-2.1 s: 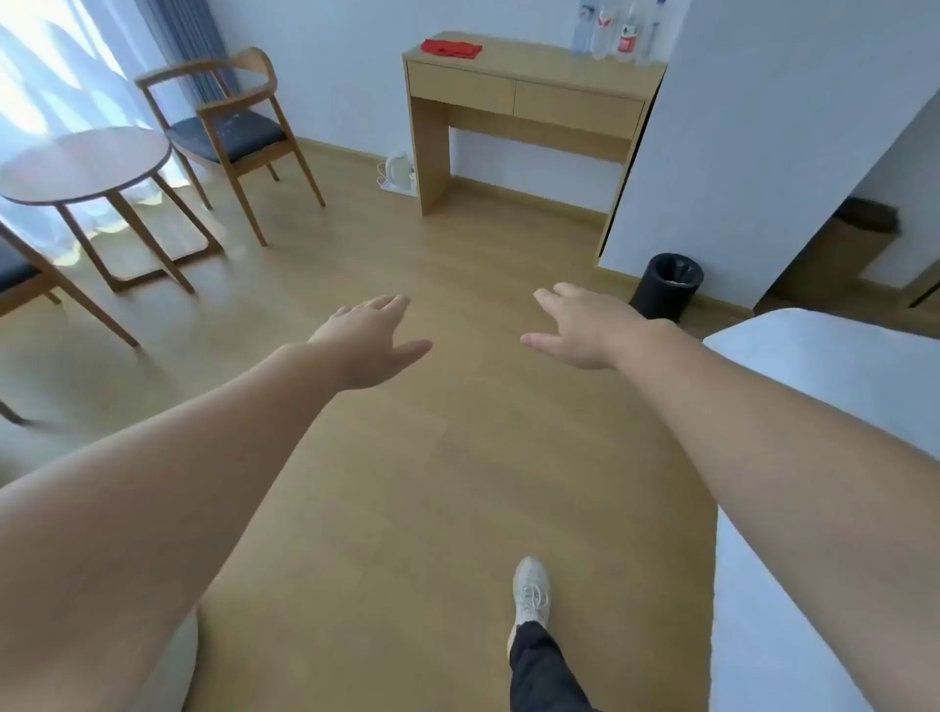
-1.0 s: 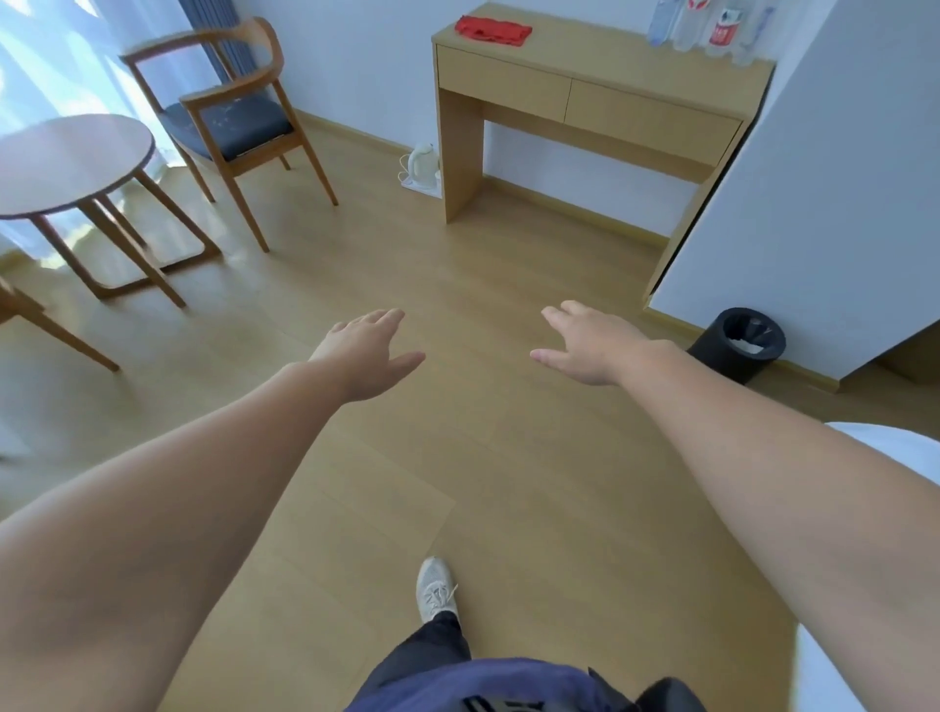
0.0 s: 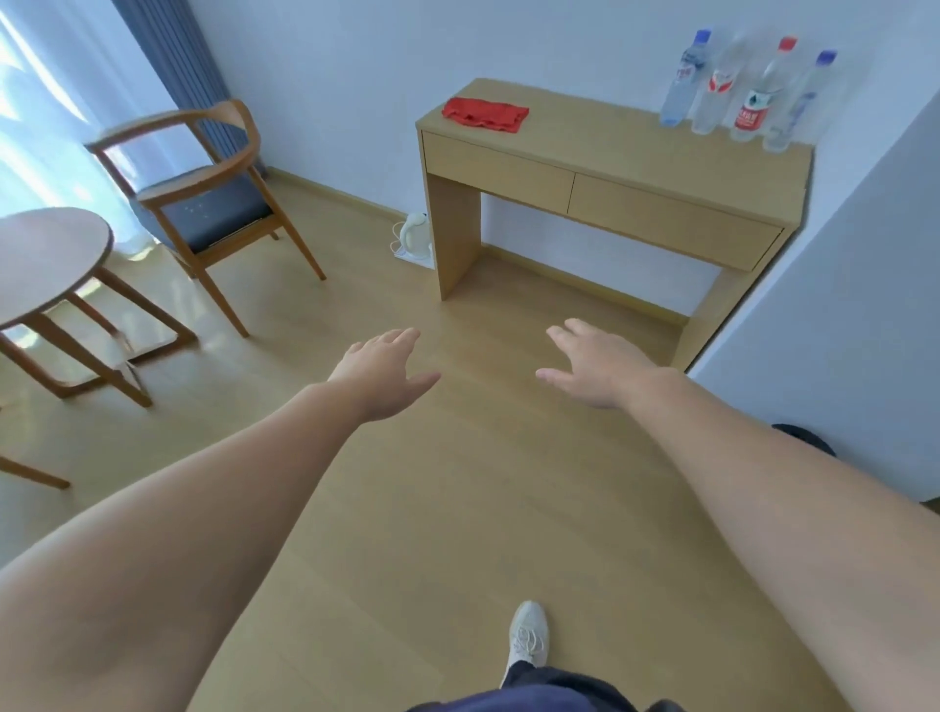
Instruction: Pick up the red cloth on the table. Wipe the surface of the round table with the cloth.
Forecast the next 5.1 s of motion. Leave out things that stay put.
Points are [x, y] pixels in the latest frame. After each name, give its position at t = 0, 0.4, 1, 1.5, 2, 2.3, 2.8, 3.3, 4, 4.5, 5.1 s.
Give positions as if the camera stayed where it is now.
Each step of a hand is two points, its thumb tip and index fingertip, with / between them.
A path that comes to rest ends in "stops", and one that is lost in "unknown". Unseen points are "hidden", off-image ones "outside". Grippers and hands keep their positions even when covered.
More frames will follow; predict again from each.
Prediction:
red cloth: [485, 114] [485, 114] [485, 114] [485, 114] [485, 114] [485, 114] [485, 114] [485, 114] [474, 95] [419, 21] [348, 18]
left hand: [440, 364]/[417, 319] [460, 282]/[436, 251] [427, 176]/[414, 158] [432, 134]/[423, 120] [458, 99]/[448, 93] [453, 93]/[444, 86] [438, 71]/[435, 66] [458, 86]/[460, 80] [452, 76]/[453, 71] [401, 19]/[411, 19] [335, 17]/[331, 12]
right hand: [540, 364]/[552, 319] [556, 278]/[563, 245] [493, 184]/[503, 165] [493, 147]/[504, 133] [503, 102]/[510, 92] [495, 96]/[500, 87] [473, 79]/[481, 72] [476, 102]/[486, 88] [488, 85]/[478, 85] [429, 8]/[413, 9] [354, 5]/[348, 15]

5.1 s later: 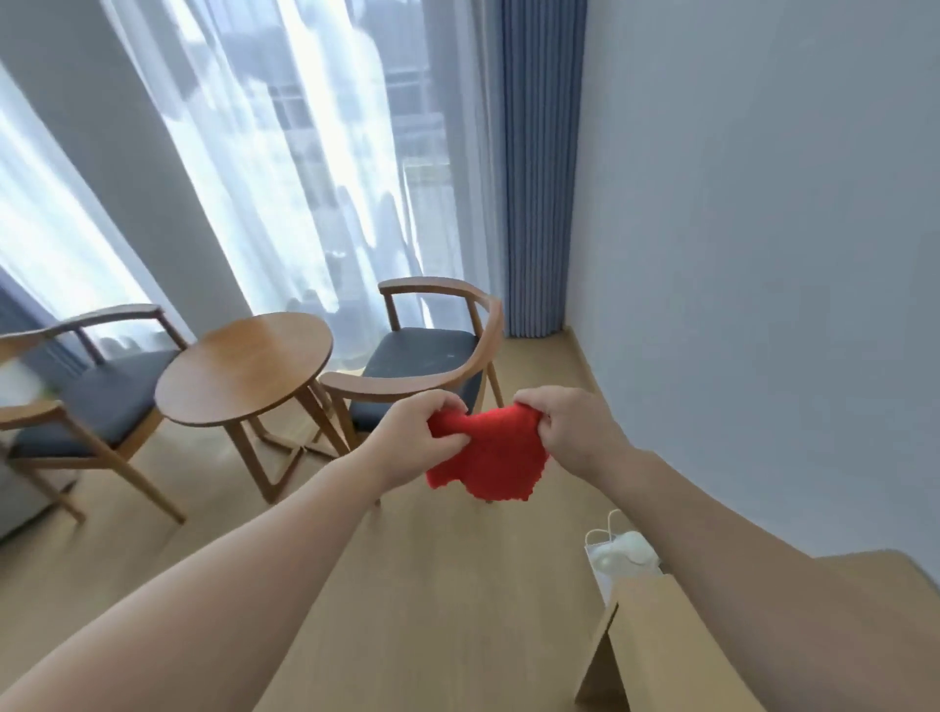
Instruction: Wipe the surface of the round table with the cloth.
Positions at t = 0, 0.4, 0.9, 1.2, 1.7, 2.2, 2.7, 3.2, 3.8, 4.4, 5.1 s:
red cloth: [492, 451] [296, 468] [144, 499] [144, 462] [197, 371] [212, 346] [228, 328] [267, 323] [290, 351] [300, 330] [292, 321]
left hand: [471, 435]/[475, 418] [242, 458]/[253, 426] [93, 484]/[122, 476] [106, 456]/[118, 453] [168, 376]/[175, 375] [184, 344]/[192, 344] [207, 328]/[217, 327] [249, 329]/[257, 326] [265, 365]/[268, 359] [267, 374]/[271, 369] [266, 373]/[270, 369]
right hand: [544, 416]/[523, 422] [347, 431]/[329, 442] [171, 474]/[185, 463] [183, 445]/[184, 441] [225, 364]/[215, 356] [231, 340]/[237, 338] [250, 325]/[249, 327] [285, 321]/[284, 322] [276, 362]/[279, 354] [288, 342]/[293, 333] [281, 332]/[284, 324]

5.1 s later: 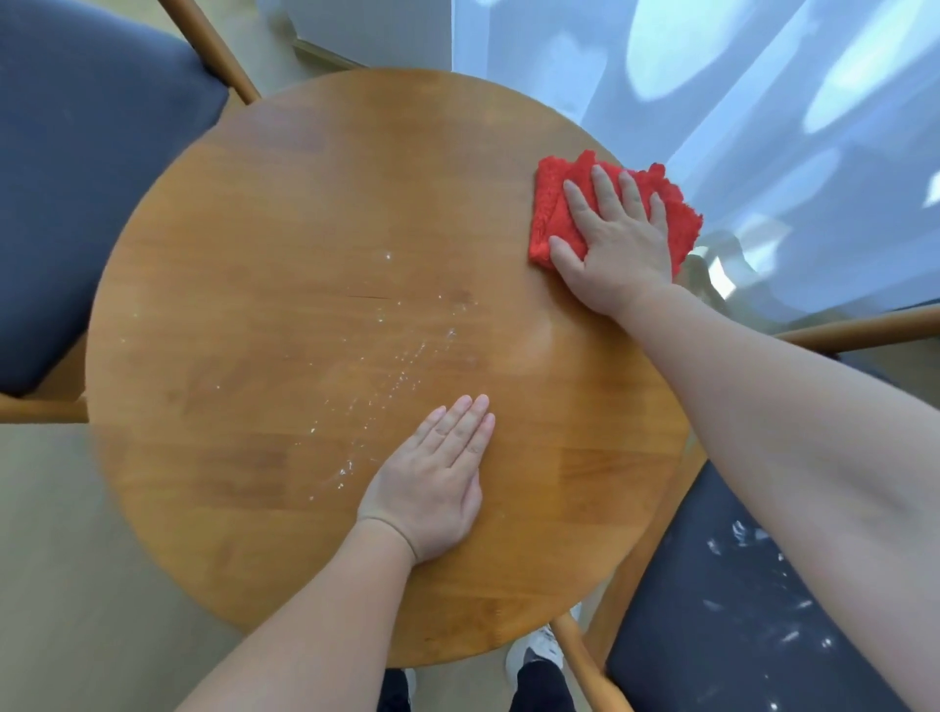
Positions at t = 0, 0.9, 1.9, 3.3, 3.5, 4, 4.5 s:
red cloth: [611, 214] [595, 451] [490, 485] [411, 387] [396, 449] [372, 586] [326, 539]
left hand: [475, 459]/[485, 411] [390, 521]/[402, 470] [283, 526]/[277, 473] [272, 532]/[278, 473] [267, 534]/[277, 474] [169, 612]/[184, 550] [130, 602]/[149, 540]
right hand: [551, 238]/[567, 183] [532, 479]/[551, 409] [440, 535]/[437, 464] [361, 431]/[361, 365] [348, 498]/[346, 429] [322, 657]/[321, 578] [282, 602]/[277, 530]

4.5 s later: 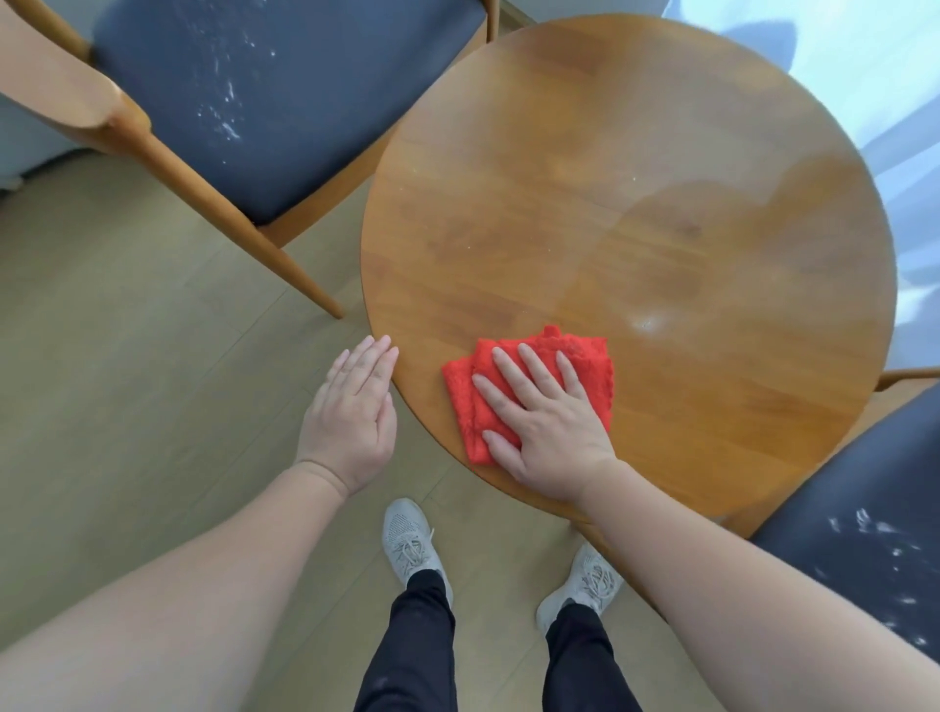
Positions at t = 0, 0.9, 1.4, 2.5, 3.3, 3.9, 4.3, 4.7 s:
red cloth: [529, 393] [575, 200] [490, 391] [441, 253] [429, 175] [510, 82] [535, 56] [551, 162]
left hand: [381, 388]/[389, 350] [349, 375]/[357, 339] [333, 387]/[341, 354] [324, 349]/[333, 316] [312, 288]/[322, 257] [438, 229]/[420, 190] [440, 227]/[421, 191] [436, 232]/[419, 197]
right hand: [486, 431]/[482, 378] [525, 215]/[539, 169] [448, 435]/[444, 378] [401, 280]/[395, 234] [382, 194]/[381, 152] [465, 100]/[462, 60] [489, 71]/[490, 34] [504, 176]/[508, 137]

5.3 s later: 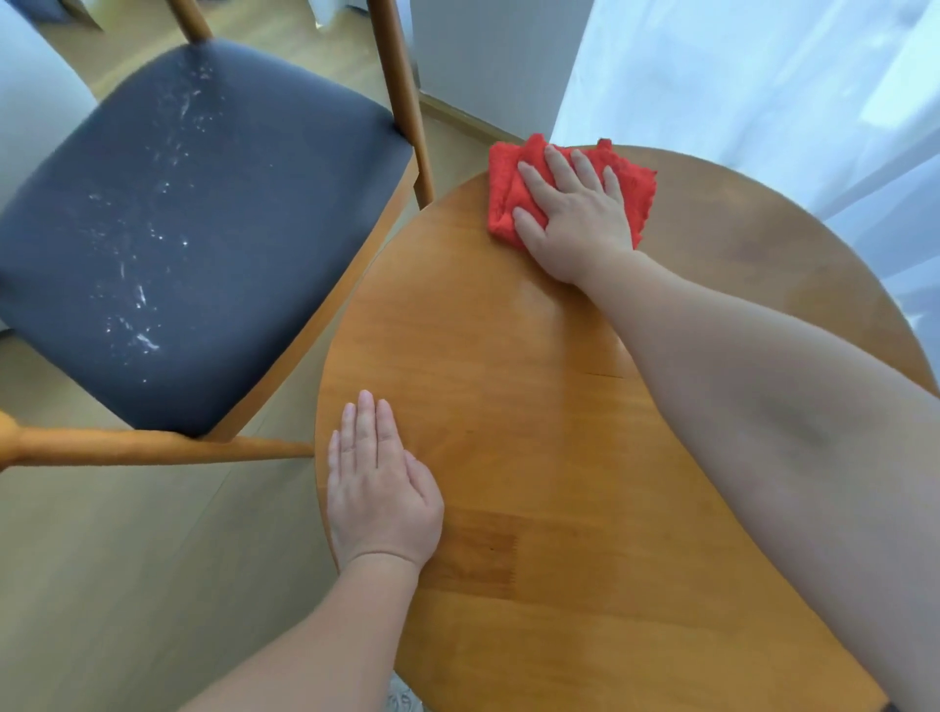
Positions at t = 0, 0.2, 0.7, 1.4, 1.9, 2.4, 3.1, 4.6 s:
red cloth: [570, 195] [634, 189] [619, 308] [789, 318] [887, 336] [786, 239] [652, 180] [640, 399]
left hand: [403, 451]/[374, 401] [404, 449]/[375, 402] [404, 448]/[373, 404] [508, 383]/[484, 333] [516, 383]/[485, 335] [512, 385]/[481, 343] [508, 386]/[480, 342] [508, 389]/[491, 338]
right hand: [521, 207]/[527, 163] [582, 199]/[590, 156] [561, 321]/[570, 268] [736, 330]/[737, 283] [825, 323]/[855, 288] [725, 233]/[752, 192] [600, 182]/[607, 141] [593, 413]/[592, 358]

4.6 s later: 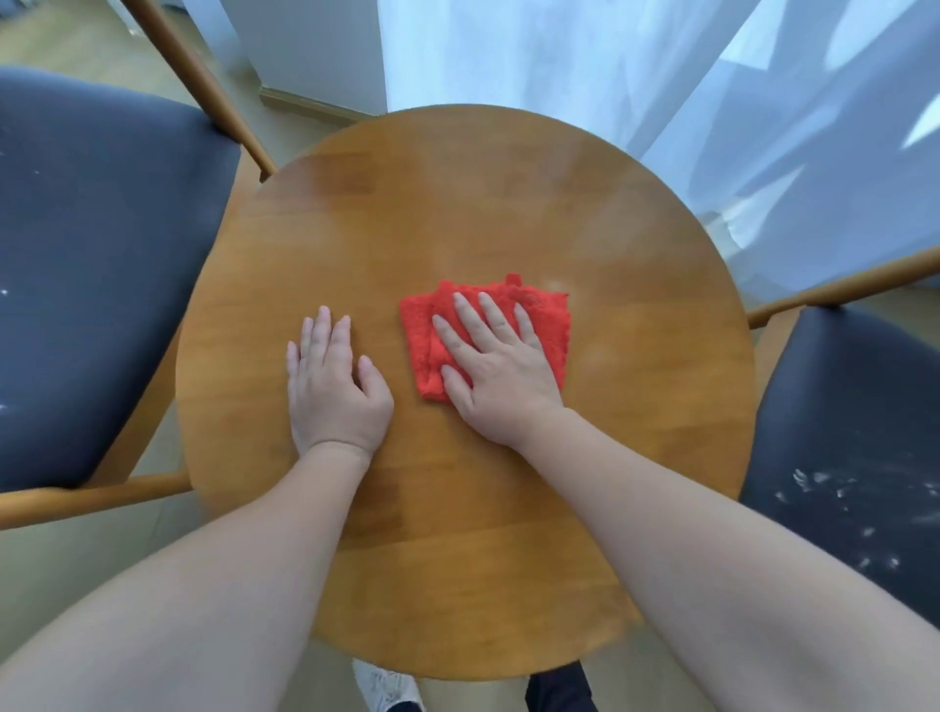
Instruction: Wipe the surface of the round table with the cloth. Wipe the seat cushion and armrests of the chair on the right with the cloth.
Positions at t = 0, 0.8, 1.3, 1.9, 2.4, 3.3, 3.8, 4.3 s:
red cloth: [486, 339] outside hidden outside outside outside [904, 364] [872, 389]
left hand: [361, 359]/[339, 317] outside/[554, 651] unknown
right hand: [446, 362]/[438, 313] outside unknown

